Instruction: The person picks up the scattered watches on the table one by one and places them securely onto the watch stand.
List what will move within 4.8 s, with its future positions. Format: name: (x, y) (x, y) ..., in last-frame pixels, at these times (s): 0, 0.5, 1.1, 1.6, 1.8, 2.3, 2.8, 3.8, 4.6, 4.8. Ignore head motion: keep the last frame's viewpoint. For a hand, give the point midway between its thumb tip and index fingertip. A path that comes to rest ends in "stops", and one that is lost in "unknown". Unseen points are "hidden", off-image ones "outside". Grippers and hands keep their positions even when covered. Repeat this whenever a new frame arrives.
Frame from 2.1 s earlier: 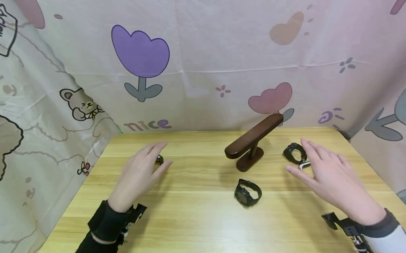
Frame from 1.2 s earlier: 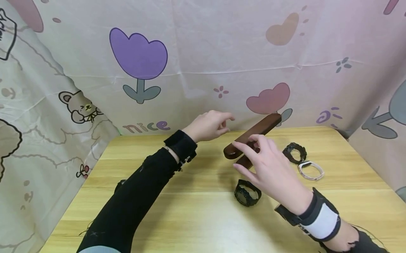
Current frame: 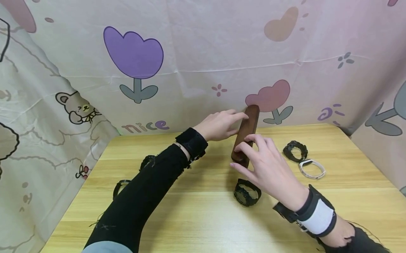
dark wooden T-shaped watch stand: (246, 135) (242, 136) (240, 139) (239, 137) (237, 135) (229, 132) (217, 135) (213, 135) stops
left hand: (247, 126) (241, 122) (232, 121) (223, 121) (219, 123) (205, 126) (189, 132) (184, 133) (183, 131) (181, 133)
right hand: (238, 161) (245, 161) (255, 159) (263, 144) (267, 138) (264, 131) (254, 129) (249, 129) (253, 129) (258, 130)

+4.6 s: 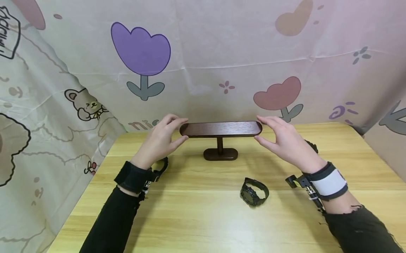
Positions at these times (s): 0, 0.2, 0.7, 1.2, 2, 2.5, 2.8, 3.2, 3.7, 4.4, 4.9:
chunky black digital watch: (254, 192) (254, 192) (254, 192) (254, 192) (254, 192) (252, 194) (252, 194) (251, 191) (250, 184) (248, 176) (251, 166)
left hand: (189, 129) (188, 131) (197, 157) (212, 172) (225, 190) (228, 194) (230, 197) (230, 197) (227, 192) (222, 182) (204, 155)
right hand: (262, 127) (267, 128) (270, 152) (261, 174) (255, 194) (252, 196) (252, 198) (251, 197) (250, 188) (248, 179) (253, 169)

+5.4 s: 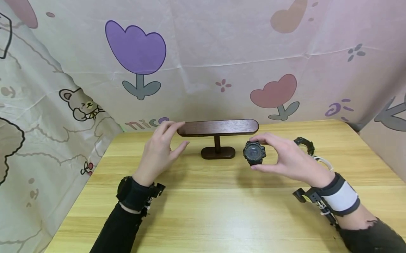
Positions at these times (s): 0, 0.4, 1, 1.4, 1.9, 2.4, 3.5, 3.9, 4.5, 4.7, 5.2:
chunky black digital watch: (254, 153) (260, 144) (265, 139) (266, 134) (265, 128) (261, 125) (247, 125) (244, 125) (239, 125) (237, 125) (231, 126)
right hand: (256, 156) (262, 148) (266, 142) (268, 138) (268, 132) (262, 128) (248, 129) (245, 129) (240, 129) (238, 129) (232, 129)

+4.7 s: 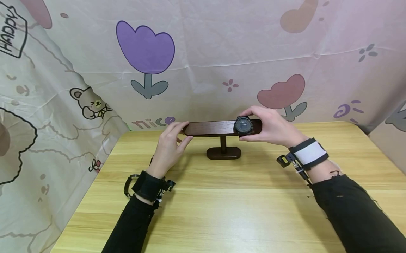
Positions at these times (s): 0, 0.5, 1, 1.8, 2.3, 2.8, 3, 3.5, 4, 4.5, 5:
chunky black digital watch: (244, 125) (238, 126) (233, 127) stops
left hand: (193, 130) (193, 129) (193, 130) (193, 129) (193, 130) (193, 129) (193, 130) (193, 130) (193, 129) (197, 129) (207, 134)
right hand: (245, 129) (239, 130) (234, 130) (232, 131) (231, 132) (232, 131) (231, 131) (232, 132) (235, 131) (243, 130) (254, 130)

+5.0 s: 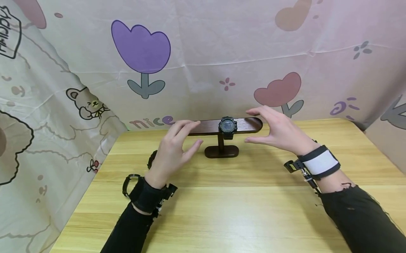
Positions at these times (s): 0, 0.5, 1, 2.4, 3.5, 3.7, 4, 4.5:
left hand: (203, 133) (218, 142) (237, 159) (258, 191) stops
right hand: (251, 128) (264, 130) (285, 136) (325, 157) (325, 165) (325, 166) (328, 167) (330, 164)

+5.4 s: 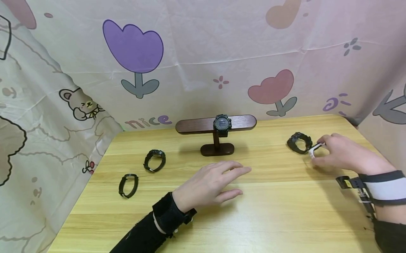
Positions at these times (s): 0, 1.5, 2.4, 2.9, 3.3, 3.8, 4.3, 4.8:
white fitness band: (318, 150) (304, 136) (294, 135) (288, 135) (283, 135) (275, 131) (264, 125) (256, 121)
left hand: (251, 183) (245, 177) (240, 171) (231, 161) (219, 149) (199, 135) (183, 129) (181, 128)
right hand: (324, 152) (305, 137) (298, 137) (291, 137) (286, 136) (277, 133) (267, 126) (259, 121)

